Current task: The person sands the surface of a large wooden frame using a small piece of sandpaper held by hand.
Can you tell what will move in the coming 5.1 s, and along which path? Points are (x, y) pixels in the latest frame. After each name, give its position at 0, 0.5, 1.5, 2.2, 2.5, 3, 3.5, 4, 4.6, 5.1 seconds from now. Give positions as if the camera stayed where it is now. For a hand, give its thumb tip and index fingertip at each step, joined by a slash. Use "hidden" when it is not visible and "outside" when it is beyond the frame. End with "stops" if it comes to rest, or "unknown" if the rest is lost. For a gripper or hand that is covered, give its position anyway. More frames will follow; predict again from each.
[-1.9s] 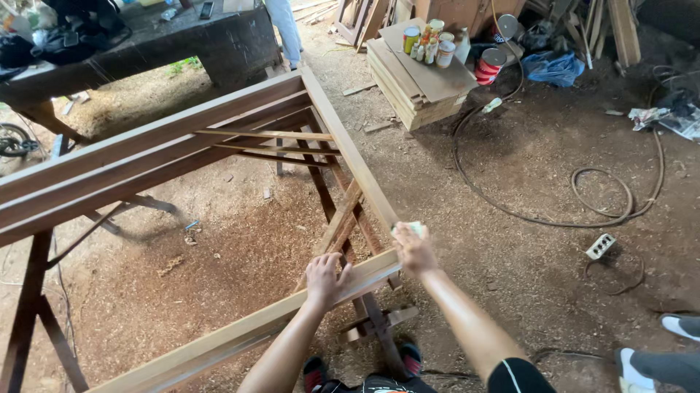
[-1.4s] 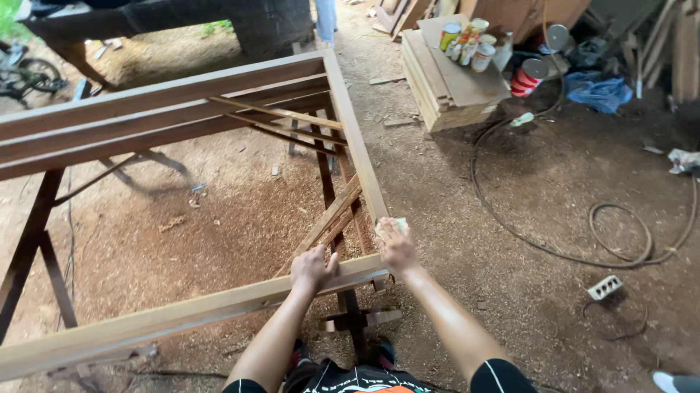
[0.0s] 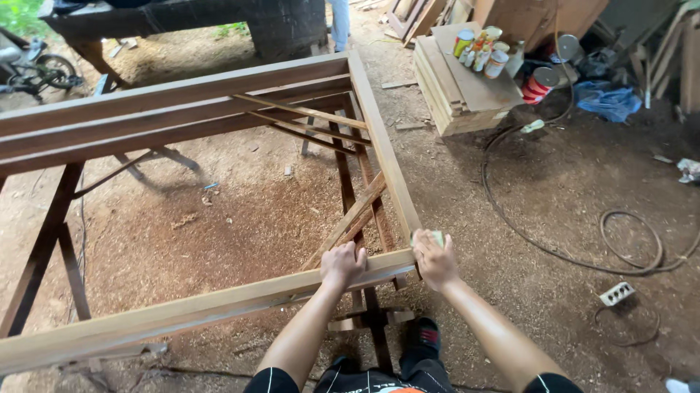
small folded green-white sandpaper: (433, 238) (420, 227) (412, 219) (395, 198) (411, 218) (408, 207) (402, 187) (397, 171) (398, 170) (392, 174)
left hand: (364, 249)/(351, 257) (367, 246)/(355, 247) (355, 243)/(350, 252) (355, 244)/(350, 252) (354, 242)/(350, 249) (358, 237)/(353, 237) (425, 214)/(400, 205) (433, 210)/(413, 198) stops
right hand: (415, 248)/(413, 237) (427, 232)/(414, 224) (421, 219)/(405, 220) (401, 206)/(388, 204) (423, 221)/(408, 222) (421, 213)/(406, 218) (415, 198)/(399, 199) (406, 182)/(391, 181) (408, 182)/(391, 181) (400, 186)/(386, 185)

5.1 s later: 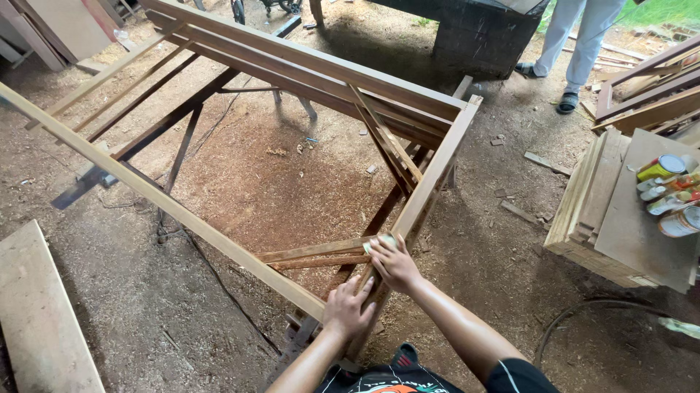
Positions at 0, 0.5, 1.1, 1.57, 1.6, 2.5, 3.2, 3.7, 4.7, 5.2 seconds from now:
small folded green-white sandpaper: (380, 243) (383, 242) (384, 238) (398, 214) (396, 220) (417, 185) (412, 194) (413, 179) (438, 153) (452, 136)
left hand: (374, 303)/(370, 277) (369, 309)/(366, 281) (374, 304)/(367, 276) (396, 268)/(381, 248) (397, 265)/(382, 246) (390, 251)/(374, 247) (392, 251)/(378, 248) (389, 249)/(377, 245) (422, 213)/(410, 199) (442, 190)/(424, 175)
right hand: (373, 259)/(369, 247) (372, 256)/(368, 242) (380, 255)/(372, 244) (396, 232)/(388, 222) (395, 235)/(387, 225) (414, 198)/(408, 195) (405, 210)/(399, 202) (406, 191)/(401, 185) (434, 168)/(429, 162) (444, 148)/(438, 141)

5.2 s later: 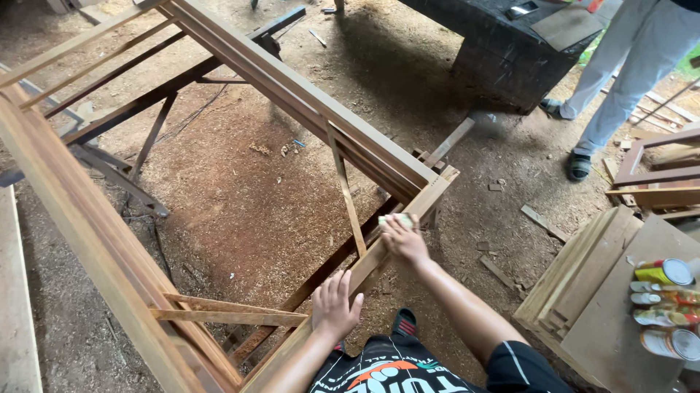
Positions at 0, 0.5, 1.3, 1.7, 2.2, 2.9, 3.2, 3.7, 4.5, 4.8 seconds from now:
small folded green-white sandpaper: (396, 222) (395, 216) (406, 221) (417, 199) (430, 191) (409, 205) (437, 187) (438, 178) (440, 179) (434, 166)
left hand: (359, 296)/(345, 271) (364, 287)/(349, 263) (390, 261)/(383, 241) (395, 263)/(387, 240) (396, 264)/(387, 238) (390, 265)/(383, 239) (387, 266)/(376, 237) (386, 270)/(376, 237) (420, 220)/(405, 197) (423, 199)/(408, 184)
right hand: (383, 236)/(380, 224) (386, 231)/(381, 219) (404, 240)/(393, 230) (402, 215)/(398, 200) (414, 200)/(412, 186) (402, 220)/(396, 207) (428, 198)/(423, 187) (423, 187)/(421, 175) (438, 193)/(428, 182) (426, 182)/(420, 168)

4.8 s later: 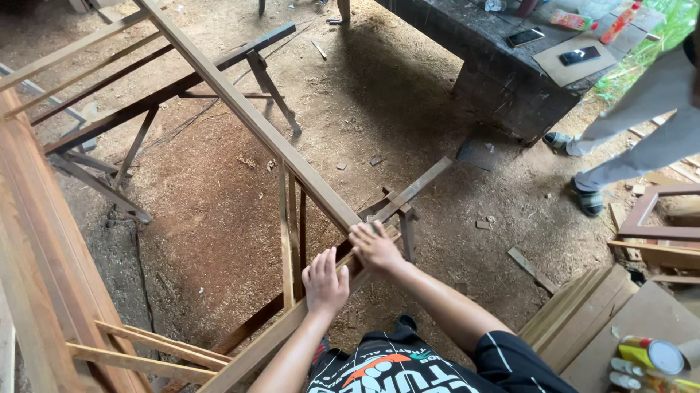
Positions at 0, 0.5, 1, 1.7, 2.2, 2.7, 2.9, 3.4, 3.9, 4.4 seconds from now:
small folded green-white sandpaper: (364, 230) (359, 220) (360, 213) (361, 216) (351, 223) (351, 217) (331, 202) (326, 200) (331, 207) (338, 209)
left hand: (344, 268)/(331, 249) (340, 262)/(327, 250) (342, 262)/(330, 251) (339, 262)/(329, 251) (339, 264)/(327, 251) (339, 266)/(329, 252) (340, 267)/(327, 255) (339, 267)/(328, 256) (341, 261)/(330, 252) (341, 238)/(332, 235)
right hand: (352, 248)/(350, 230) (352, 239)/(347, 226) (352, 231)/(345, 216) (355, 229)/(356, 219) (348, 240)/(345, 228) (350, 230)/(345, 221) (326, 215)/(325, 208) (327, 214)/(322, 207) (340, 222)/(329, 218) (355, 222)/(335, 223)

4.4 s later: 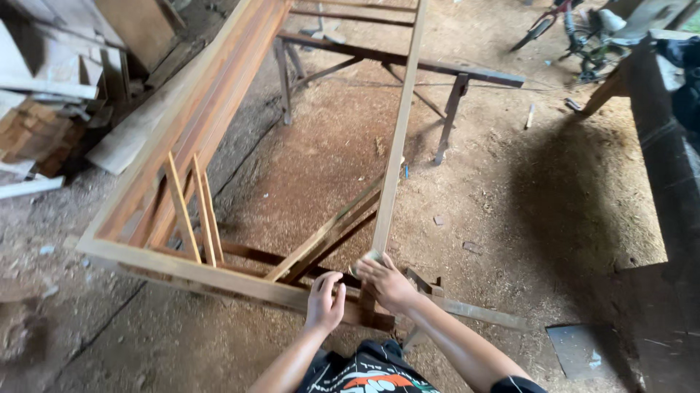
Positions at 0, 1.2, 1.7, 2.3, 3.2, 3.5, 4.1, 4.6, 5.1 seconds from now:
small folded green-white sandpaper: (367, 263) (364, 267) (366, 257) (387, 248) (379, 253) (379, 216) (382, 219) (403, 192) (393, 195)
left hand: (342, 285)/(339, 275) (342, 292)/(341, 282) (366, 300)/(361, 279) (375, 295)/(365, 276) (381, 291)/(372, 273) (379, 288)/(370, 274) (375, 268)/(374, 276) (373, 263)/(373, 281) (374, 264)/(376, 282)
right hand: (365, 287)/(353, 269) (361, 285)/(355, 271) (367, 277)/(357, 265) (395, 264)/(380, 252) (389, 268)/(373, 257) (377, 232)/(368, 222) (379, 235)/(367, 226) (406, 208)/(391, 200) (396, 209)/(379, 207)

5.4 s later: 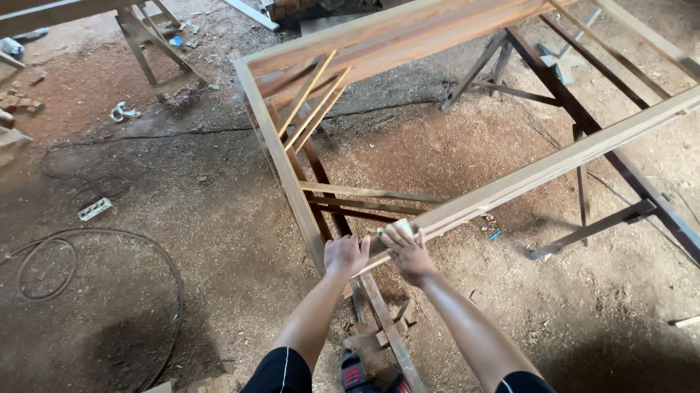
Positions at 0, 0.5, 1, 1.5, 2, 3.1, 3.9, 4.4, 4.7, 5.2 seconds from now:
small folded green-white sandpaper: (396, 229) (396, 233) (408, 222) (422, 218) (405, 224) (438, 213) (462, 198) (458, 204) (451, 211) (441, 219)
left hand: (369, 237)/(355, 249) (366, 240)/(355, 256) (370, 236)/(357, 248) (379, 234)/(358, 247) (375, 234)/(356, 244) (413, 227)/(382, 228) (414, 225)/(385, 226) (414, 224)/(386, 225) (417, 224)/(389, 225) (403, 225)/(391, 229)
right hand: (386, 249)/(381, 232) (386, 244)/(385, 237) (398, 231)/(395, 221) (415, 233)/(403, 224) (402, 244)/(389, 230) (437, 235)/(421, 224) (472, 212)/(464, 208) (465, 215)/(464, 213) (449, 219)/(456, 217) (437, 225)/(441, 217)

